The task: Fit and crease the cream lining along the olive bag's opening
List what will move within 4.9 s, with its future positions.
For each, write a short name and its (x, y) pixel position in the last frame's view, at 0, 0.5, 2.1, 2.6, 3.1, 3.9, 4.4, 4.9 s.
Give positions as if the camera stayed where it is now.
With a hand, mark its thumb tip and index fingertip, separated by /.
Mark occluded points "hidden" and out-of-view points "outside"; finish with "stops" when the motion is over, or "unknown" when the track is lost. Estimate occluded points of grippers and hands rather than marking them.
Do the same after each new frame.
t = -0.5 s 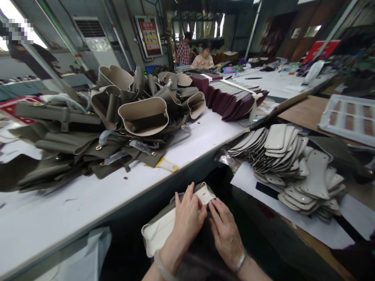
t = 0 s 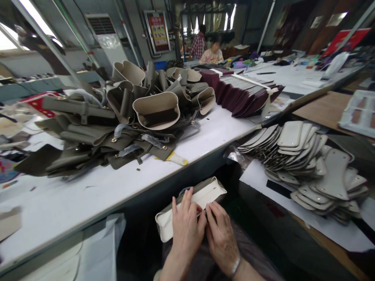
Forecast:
olive bag with cream lining: (191, 209) (190, 207) (193, 202) (191, 204) (189, 205) (197, 201) stops
left hand: (200, 212)/(200, 215) (179, 227)/(178, 231) (157, 222)/(158, 211) unknown
right hand: (211, 222)/(207, 207) (194, 239)/(186, 223) (226, 190)/(226, 180) (197, 150)/(196, 150) (180, 161)/(178, 155) unknown

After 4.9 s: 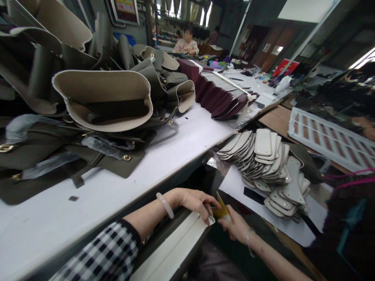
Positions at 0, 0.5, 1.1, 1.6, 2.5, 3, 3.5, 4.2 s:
olive bag with cream lining: (176, 248) (178, 243) (178, 240) (179, 237) (174, 249) (178, 251) (182, 240) (182, 250)
yellow notched scraper tool: hidden (224, 233) (220, 233) (216, 233) (199, 262) (217, 221) (192, 191) (202, 194)
left hand: (208, 228)/(222, 212) (212, 221)/(218, 201) (210, 219)/(216, 196) (206, 218)/(215, 189) (205, 196)/(206, 193) (199, 207)/(203, 202) (200, 202)/(204, 205) (199, 206)/(200, 208)

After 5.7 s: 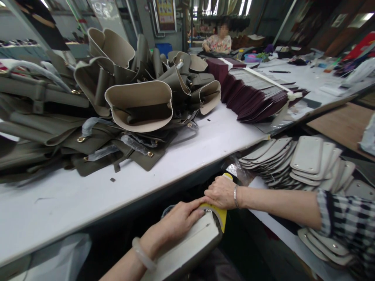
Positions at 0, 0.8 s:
olive bag with cream lining: (186, 247) (181, 256)
yellow notched scraper tool: (219, 208) (224, 225)
left hand: (205, 211)/(212, 201) (207, 218)/(215, 209)
right hand: (201, 199)/(212, 197) (208, 204)/(218, 209)

